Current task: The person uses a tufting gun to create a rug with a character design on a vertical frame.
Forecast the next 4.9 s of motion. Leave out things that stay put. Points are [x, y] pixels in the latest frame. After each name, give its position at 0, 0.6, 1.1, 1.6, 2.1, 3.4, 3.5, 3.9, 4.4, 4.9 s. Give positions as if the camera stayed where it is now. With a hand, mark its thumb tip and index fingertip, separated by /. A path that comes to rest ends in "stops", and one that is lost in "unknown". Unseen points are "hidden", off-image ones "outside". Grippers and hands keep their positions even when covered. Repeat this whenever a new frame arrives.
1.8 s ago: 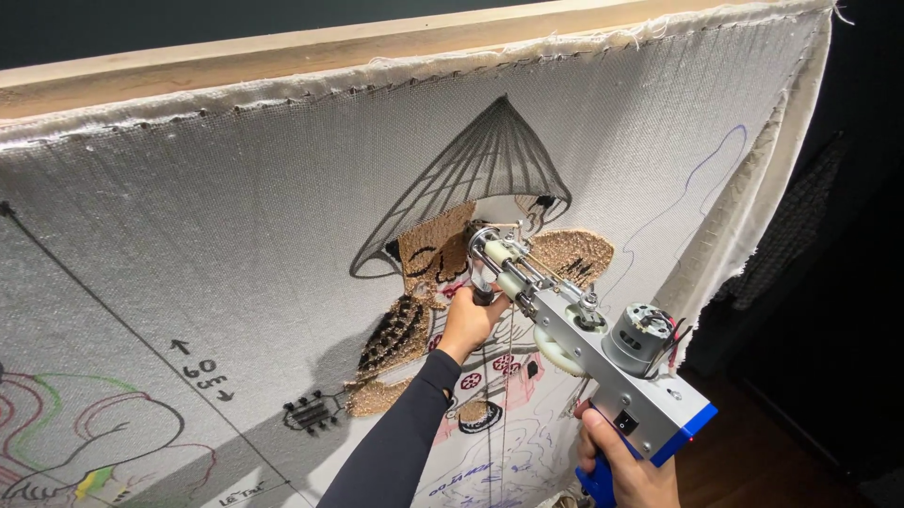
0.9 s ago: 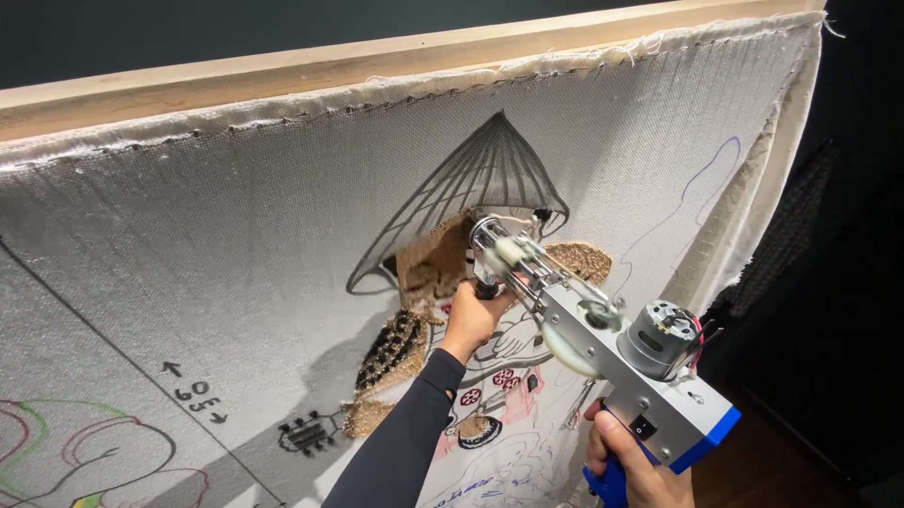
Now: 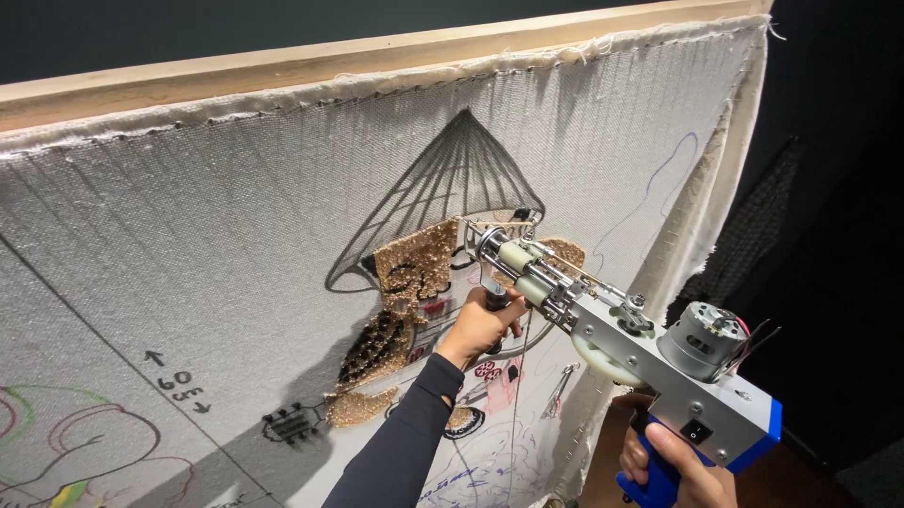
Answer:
silver and blue tufting gun: [631, 349] [644, 367] [629, 379] [625, 382] [583, 386] [472, 413] [475, 413] [486, 415] [481, 411] [484, 424]
thin metal pin tool: [754, 341] [754, 341] [749, 376] [763, 381] [751, 373] [605, 332] [603, 331] [606, 321] [592, 334] [584, 346]
left hand: [525, 306]/[522, 306] [531, 331]/[534, 328] [515, 344]/[517, 345] [517, 345]/[520, 357] [487, 361]/[487, 370] [399, 411]/[395, 403] [403, 414]/[398, 402] [415, 423]/[411, 413] [414, 414]/[402, 401] [426, 412]/[418, 401]
right hand: [654, 427]/[634, 399] [833, 397]/[830, 350] [769, 361]/[766, 345] [795, 365]/[782, 354] [803, 343]/[784, 336] [600, 332]/[598, 333] [604, 326]/[598, 330] [610, 314]/[602, 315] [596, 331]/[597, 326] [583, 347]/[586, 341]

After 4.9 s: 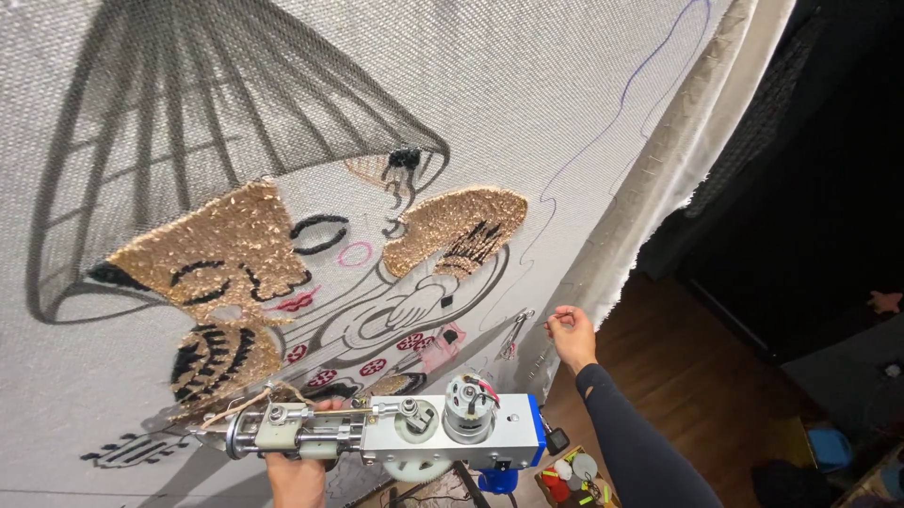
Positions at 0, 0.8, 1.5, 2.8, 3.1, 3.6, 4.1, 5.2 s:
silver and blue tufting gun: [407, 435] [407, 462] [413, 451] outside outside outside outside outside
left hand: [327, 424]/[319, 406] [320, 447]/[313, 432] [323, 456]/[307, 437] [440, 498]/[442, 492] [463, 506]/[461, 489] [488, 498]/[479, 472] [462, 469]/[458, 454] [404, 385]/[386, 373]
right hand: [551, 317]/[556, 310] [543, 331]/[552, 327] [567, 348]/[571, 340] outside outside outside outside outside

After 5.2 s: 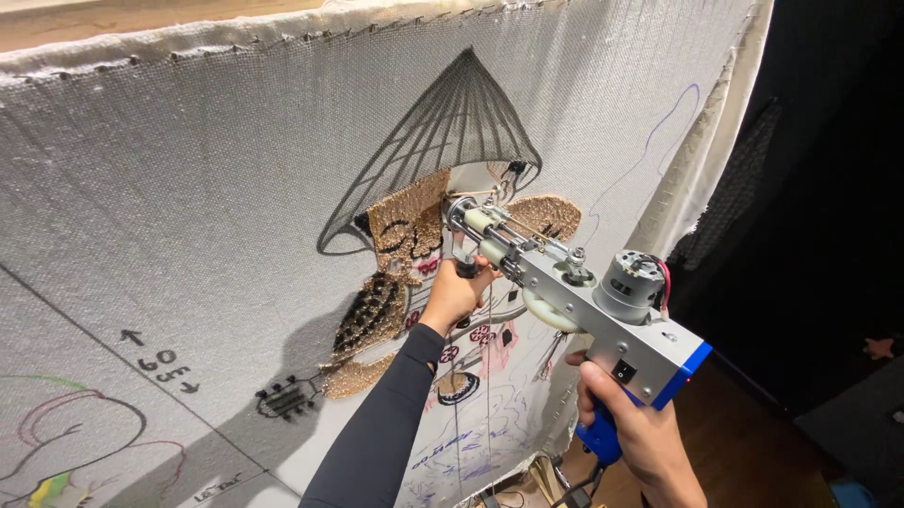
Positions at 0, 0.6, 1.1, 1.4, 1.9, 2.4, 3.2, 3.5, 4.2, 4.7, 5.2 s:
silver and blue tufting gun: [576, 303] [576, 302] [579, 300] [585, 295] [599, 287] [661, 312] [625, 320] [611, 311] [580, 301] [590, 294] [601, 283]
left hand: [496, 271]/[485, 271] [494, 263]/[490, 268] [496, 256]/[488, 261] [495, 250]/[487, 256] [504, 247]/[501, 243] [549, 274]/[553, 276] [539, 292]/[534, 292] [531, 286]/[526, 286] [498, 266]/[496, 269] [504, 252]/[494, 265] [507, 241]/[494, 253]
right hand: [585, 369]/[573, 363] [580, 362]/[574, 370] [586, 360]/[576, 368] [590, 358]/[581, 365] [609, 355]/[592, 360] [695, 398]/[662, 376] [656, 391]/[641, 386] [640, 382]/[633, 382] [594, 366]/[586, 371] [600, 359]/[588, 366] [615, 352]/[598, 362]

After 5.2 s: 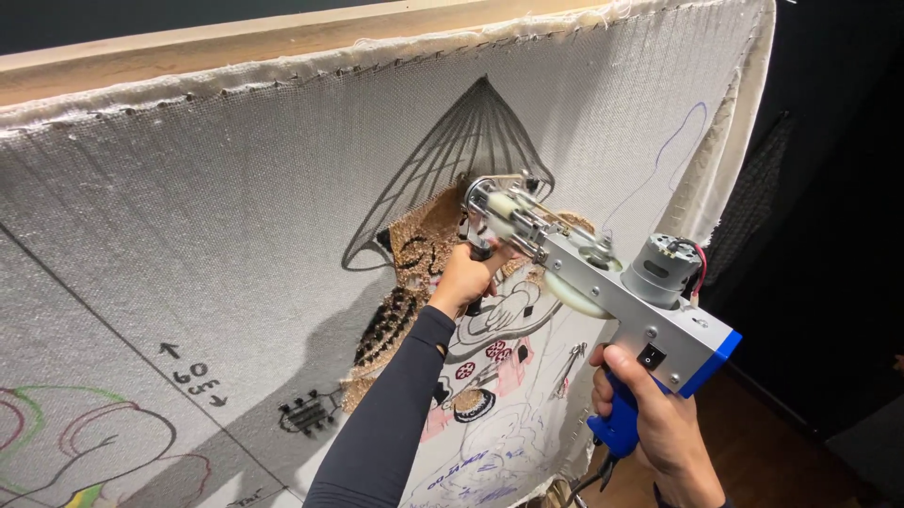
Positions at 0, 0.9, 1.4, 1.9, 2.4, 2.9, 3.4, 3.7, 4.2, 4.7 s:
silver and blue tufting gun: [600, 288] [659, 327] [644, 328] [625, 319] [594, 307] [602, 298] [614, 289] [629, 296] [682, 320] [690, 318]
left hand: [510, 250]/[499, 262] [565, 299]/[558, 301] [553, 301]/[545, 303] [541, 293]/[534, 293] [511, 276]/[510, 280] [521, 266]/[511, 273] [524, 252]/[515, 256] [536, 262]/[530, 253] [574, 284]/[566, 279] [479, 222]/[495, 220]
right hand: [613, 352]/[598, 362] [694, 402]/[664, 392] [679, 402]/[651, 392] [657, 387]/[633, 381] [612, 369]/[598, 374] [619, 360]/[605, 372] [629, 351]/[612, 363] [644, 363]/[617, 359] [716, 402]/[666, 382] [727, 402]/[677, 382]

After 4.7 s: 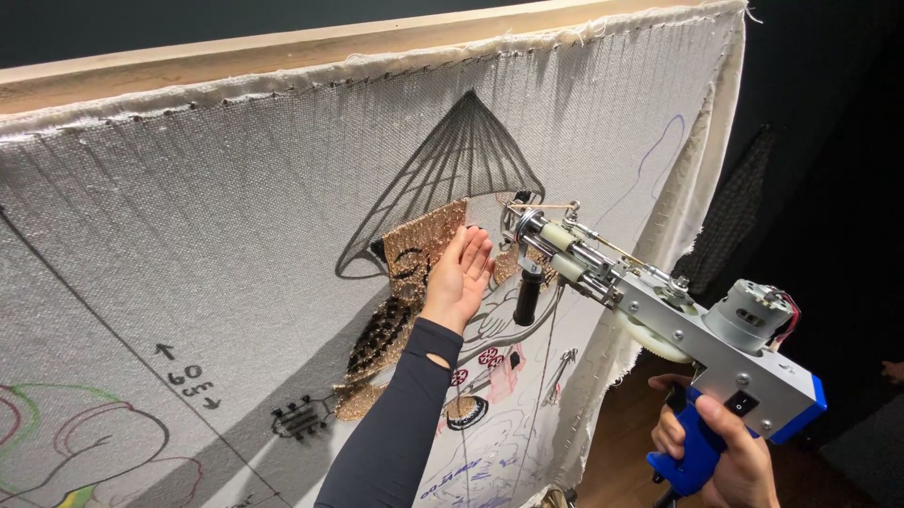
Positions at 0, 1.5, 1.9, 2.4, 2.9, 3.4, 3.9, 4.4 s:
left hand: [460, 231]/[475, 229] [461, 233]/[468, 235] [477, 244]/[481, 249] [466, 230]/[471, 234] [468, 241]/[475, 242] [472, 237]/[475, 242] [468, 232]/[473, 235] [484, 251]/[488, 256]

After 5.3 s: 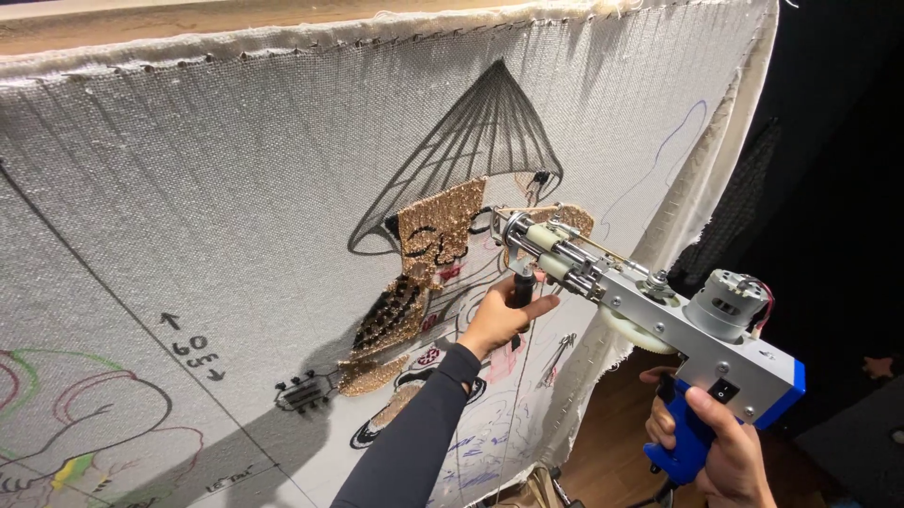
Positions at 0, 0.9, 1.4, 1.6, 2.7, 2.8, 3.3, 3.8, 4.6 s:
silver and blue tufting gun: [650, 319] [632, 310] [590, 311] [575, 308] [571, 300] [577, 297] [589, 286] [632, 296] [633, 323]
left hand: [554, 303]/[542, 287] [543, 292]/[536, 296] [513, 277]/[508, 281] [495, 270]/[486, 274] [498, 259]/[492, 260] [500, 257]/[494, 257] [501, 247]/[495, 242] [541, 271]/[541, 262] [550, 296]/[543, 295]
right hand: [693, 390]/[651, 377] [672, 381]/[638, 371] [612, 376]/[600, 365] [588, 370]/[576, 360] [583, 363]/[571, 366] [587, 359]/[576, 363] [601, 350]/[586, 356] [671, 375]/[633, 358] [671, 399]/[638, 380]

